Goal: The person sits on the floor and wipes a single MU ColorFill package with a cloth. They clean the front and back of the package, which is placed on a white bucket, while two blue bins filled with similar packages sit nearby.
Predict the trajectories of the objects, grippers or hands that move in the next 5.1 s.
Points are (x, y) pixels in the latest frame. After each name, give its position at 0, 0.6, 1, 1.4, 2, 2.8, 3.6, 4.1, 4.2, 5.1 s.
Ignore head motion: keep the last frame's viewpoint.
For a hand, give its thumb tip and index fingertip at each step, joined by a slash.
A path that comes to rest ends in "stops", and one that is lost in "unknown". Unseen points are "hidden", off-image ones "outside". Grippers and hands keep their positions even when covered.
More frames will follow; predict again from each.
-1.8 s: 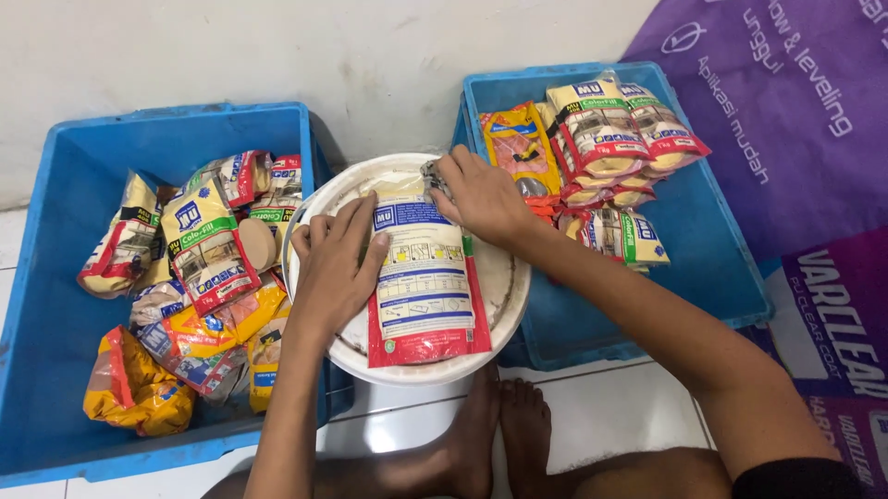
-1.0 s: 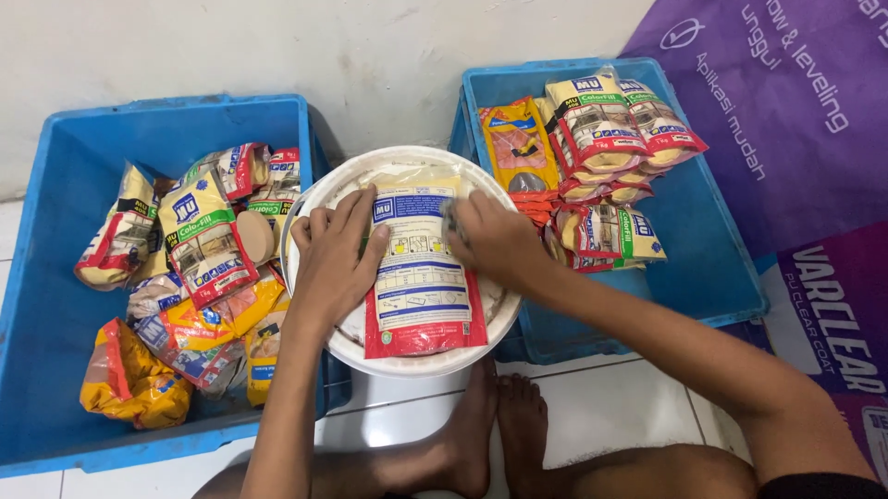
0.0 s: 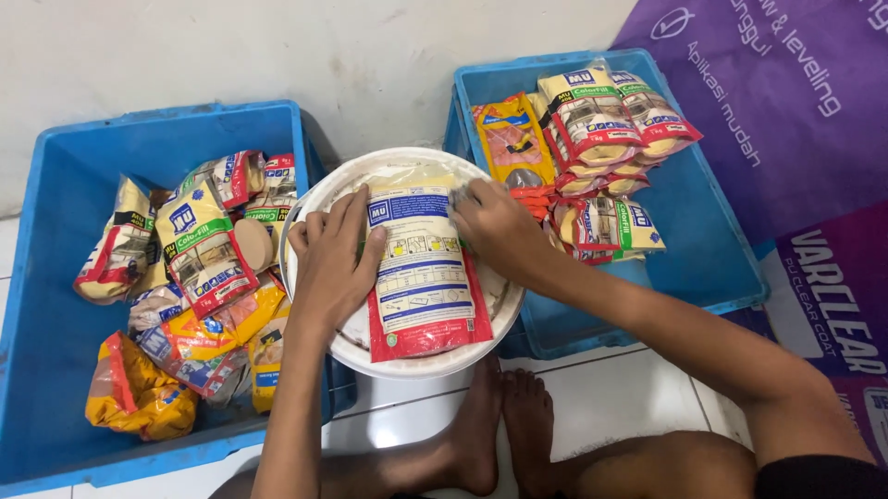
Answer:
grey patterned cloth: (458, 202) (449, 188) (474, 279) (438, 197) (366, 186) (351, 226) (357, 346) (365, 290) (367, 279) (380, 189)
left hand: (382, 227)/(369, 192) (382, 228)/(368, 193) (379, 224)/(367, 189) (369, 224)/(362, 188) (357, 220)/(315, 171) (331, 218)/(285, 166) (304, 227)/(306, 169) (313, 226)/(308, 170) (309, 229)/(310, 169) (326, 216)/(308, 171)
right hand: (448, 216)/(457, 214) (443, 191)/(450, 184) (470, 286)/(472, 282) (435, 206)/(436, 181) (362, 201)/(356, 164) (359, 253)/(344, 213) (361, 363)/(350, 327) (373, 276)/(361, 261) (355, 315)/(351, 289) (386, 203)/(378, 175)

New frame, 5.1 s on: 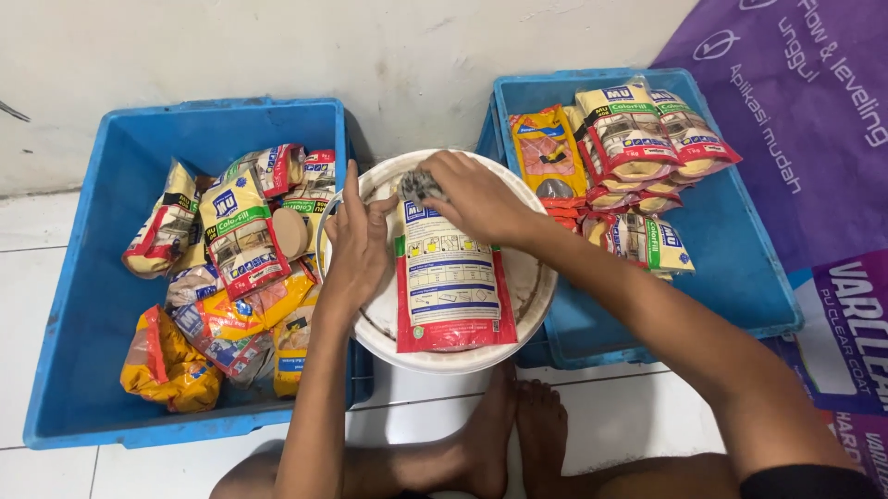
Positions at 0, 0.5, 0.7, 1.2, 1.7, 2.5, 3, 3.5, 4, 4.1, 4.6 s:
grey patterned cloth: (419, 187) (416, 328) (429, 238) (464, 267) (466, 198) (439, 299) (405, 170) (436, 167) (400, 173) (400, 175) (390, 190)
left hand: (374, 207)/(355, 165) (373, 212)/(353, 163) (376, 215)/(353, 165) (380, 214)/(357, 165) (386, 214)/(358, 166) (382, 214)/(359, 166) (376, 217)/(356, 172) (381, 214)/(361, 173) (378, 215)/(367, 174) (379, 215)/(368, 173) (340, 219)/(331, 171)
right hand: (424, 201)/(418, 174) (438, 357)/(411, 330) (445, 249)/(429, 228) (471, 292)/(459, 255) (478, 215)/(464, 186) (453, 317)/(445, 292) (403, 184)/(401, 161) (440, 178)/(433, 162) (400, 180)/(395, 166) (401, 180)/(395, 166) (390, 200)/(389, 180)

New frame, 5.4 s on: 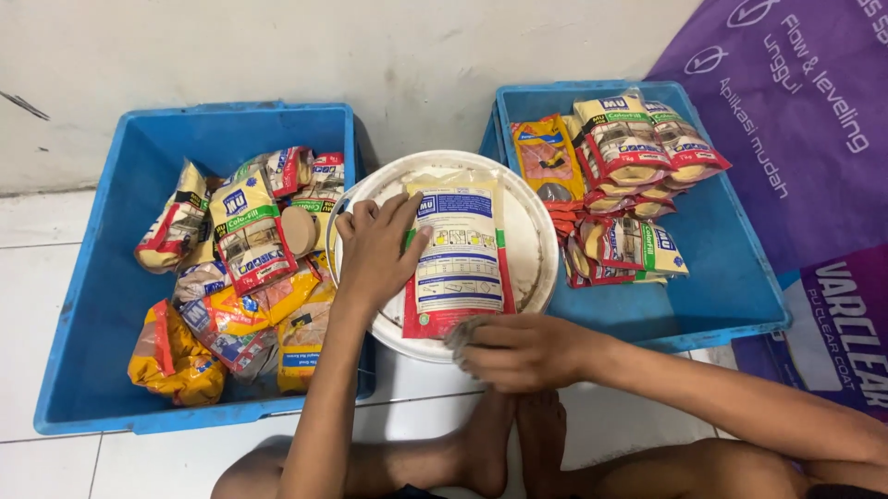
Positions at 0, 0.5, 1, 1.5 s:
grey patterned cloth: (463, 340) (419, 326) (402, 231) (390, 227)
left hand: (429, 228)/(420, 200) (415, 213)/(424, 203) (299, 205)/(321, 163) (387, 276)/(380, 286)
right hand: (478, 380)/(472, 369) (415, 376)/(411, 371) (410, 252)/(405, 223) (429, 328)/(419, 297)

